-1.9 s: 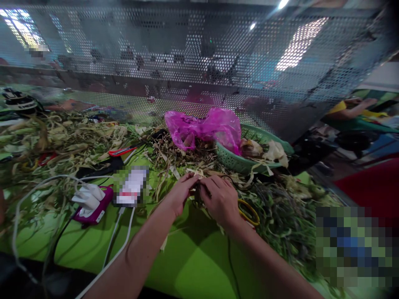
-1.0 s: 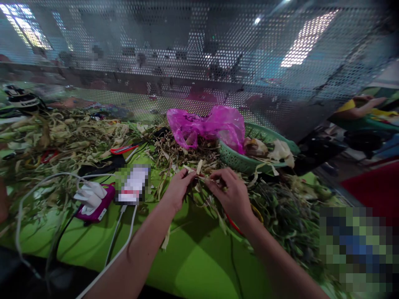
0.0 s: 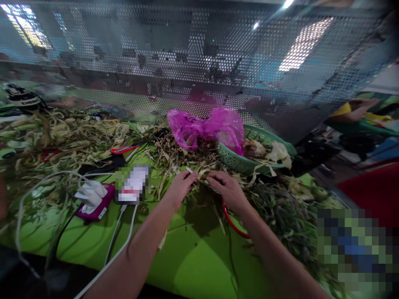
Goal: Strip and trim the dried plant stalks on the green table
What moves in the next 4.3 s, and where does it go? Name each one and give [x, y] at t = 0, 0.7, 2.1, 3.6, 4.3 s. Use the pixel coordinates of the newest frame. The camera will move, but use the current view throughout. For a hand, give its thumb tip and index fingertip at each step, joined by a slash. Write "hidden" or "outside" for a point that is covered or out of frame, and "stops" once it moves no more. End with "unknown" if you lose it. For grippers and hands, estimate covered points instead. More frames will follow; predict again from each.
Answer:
bundle of dried plant strips: [200, 179] [205, 180] [209, 181] [200, 180] [204, 179]
left hand: [201, 172]/[200, 178] [207, 185]/[210, 187] [211, 181]/[211, 183] [204, 177]/[202, 176] [210, 183]/[208, 179]
right hand: [208, 179]/[206, 181] [210, 178]/[210, 167] [211, 176]/[215, 180] [203, 185]/[206, 189] [210, 181]/[212, 185]

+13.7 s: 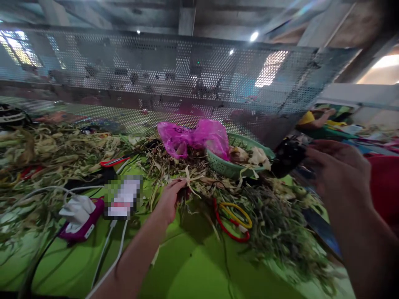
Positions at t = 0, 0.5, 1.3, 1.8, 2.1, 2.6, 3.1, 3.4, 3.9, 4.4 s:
bundle of dried plant strips: [190, 184] [192, 186] [200, 190] [190, 188] [190, 188] [198, 195] [197, 194] [198, 193] [194, 191] [199, 190]
left hand: [187, 181]/[187, 182] [192, 183]/[192, 183] [203, 190]/[199, 190] [192, 182]/[191, 184] [194, 184]/[190, 184] [199, 198]/[203, 196] [199, 188]/[200, 193] [199, 188]/[200, 188] [197, 185]/[198, 184] [199, 188]/[201, 186]
right hand: [304, 147]/[313, 143] [196, 193]/[198, 197] [204, 186]/[206, 191] [196, 197]/[197, 203] [196, 196]/[201, 206] [200, 194]/[196, 186] [202, 192]/[199, 193] [203, 193]/[198, 194] [200, 197]/[192, 193] [203, 192]/[201, 191]

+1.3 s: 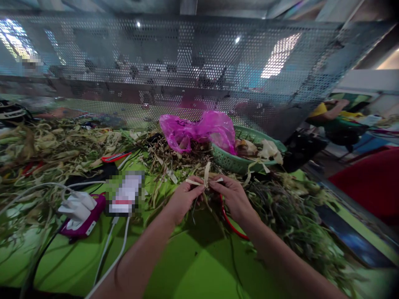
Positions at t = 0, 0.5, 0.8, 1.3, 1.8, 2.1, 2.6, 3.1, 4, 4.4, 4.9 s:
bundle of dried plant strips: [206, 186] [195, 184] [195, 184] [203, 192] [202, 190] [203, 190] [199, 187] [204, 187] [204, 186] [199, 188] [206, 189]
left hand: [209, 186]/[204, 186] [197, 178]/[195, 180] [199, 180]/[195, 180] [204, 195]/[208, 192] [204, 184]/[206, 190] [204, 184]/[205, 184] [203, 181]/[203, 180] [205, 184]/[207, 182] [205, 188]/[204, 186] [199, 186]/[199, 187] [212, 195]/[213, 195]
right hand: [210, 182]/[212, 187] [201, 194]/[202, 199] [201, 193]/[207, 203] [205, 191]/[201, 182] [208, 189]/[205, 190] [209, 189]/[204, 190] [206, 194]/[197, 190] [209, 188]/[207, 188] [209, 186]/[210, 184] [206, 192]/[204, 192] [210, 186]/[210, 179]

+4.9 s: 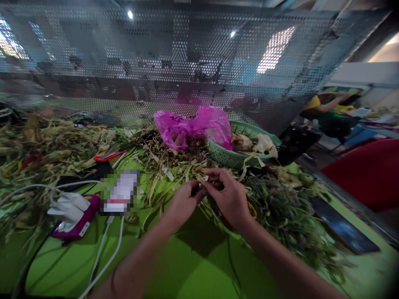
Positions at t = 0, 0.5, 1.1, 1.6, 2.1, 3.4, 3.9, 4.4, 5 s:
bundle of dried plant strips: [202, 184] [200, 179] [201, 183] [199, 186] [198, 187] [201, 184] [197, 190] [190, 185] [190, 182]
left hand: [208, 190]/[209, 190] [199, 181]/[200, 184] [205, 184]/[200, 182] [202, 188]/[196, 185] [201, 189]/[195, 188] [204, 189]/[196, 187] [208, 194]/[197, 193] [194, 178]/[186, 181] [194, 177]/[189, 180]
right hand: [205, 181]/[206, 174] [206, 177]/[209, 177] [205, 177]/[205, 175] [204, 183]/[204, 187] [203, 185]/[202, 190] [208, 179]/[206, 179] [203, 188]/[200, 191] [189, 201]/[182, 196] [194, 190]/[194, 188]

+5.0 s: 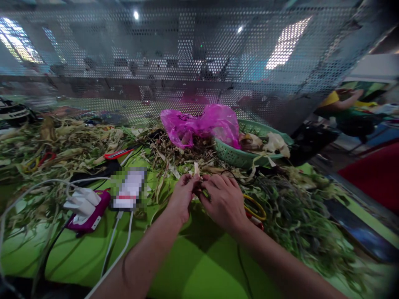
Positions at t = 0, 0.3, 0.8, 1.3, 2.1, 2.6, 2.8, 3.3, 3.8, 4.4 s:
bundle of dried plant strips: [198, 181] [198, 181] [197, 179] [192, 182] [207, 180] [207, 182] [208, 182] [211, 183] [213, 187] [212, 182]
left hand: [202, 176]/[196, 179] [202, 176]/[197, 180] [203, 175]/[199, 180] [198, 174]/[197, 176] [207, 179]/[207, 181] [207, 178]/[203, 183] [206, 178]/[203, 183] [214, 183]/[212, 192] [220, 191]/[222, 191] [213, 183]/[213, 188]
right hand: [201, 189]/[201, 187] [202, 188]/[201, 187] [202, 186]/[202, 186] [198, 200]/[200, 204] [210, 182]/[210, 183] [213, 181]/[215, 185] [213, 180]/[215, 184] [215, 177]/[217, 182] [214, 181]/[213, 180] [221, 169]/[219, 167]

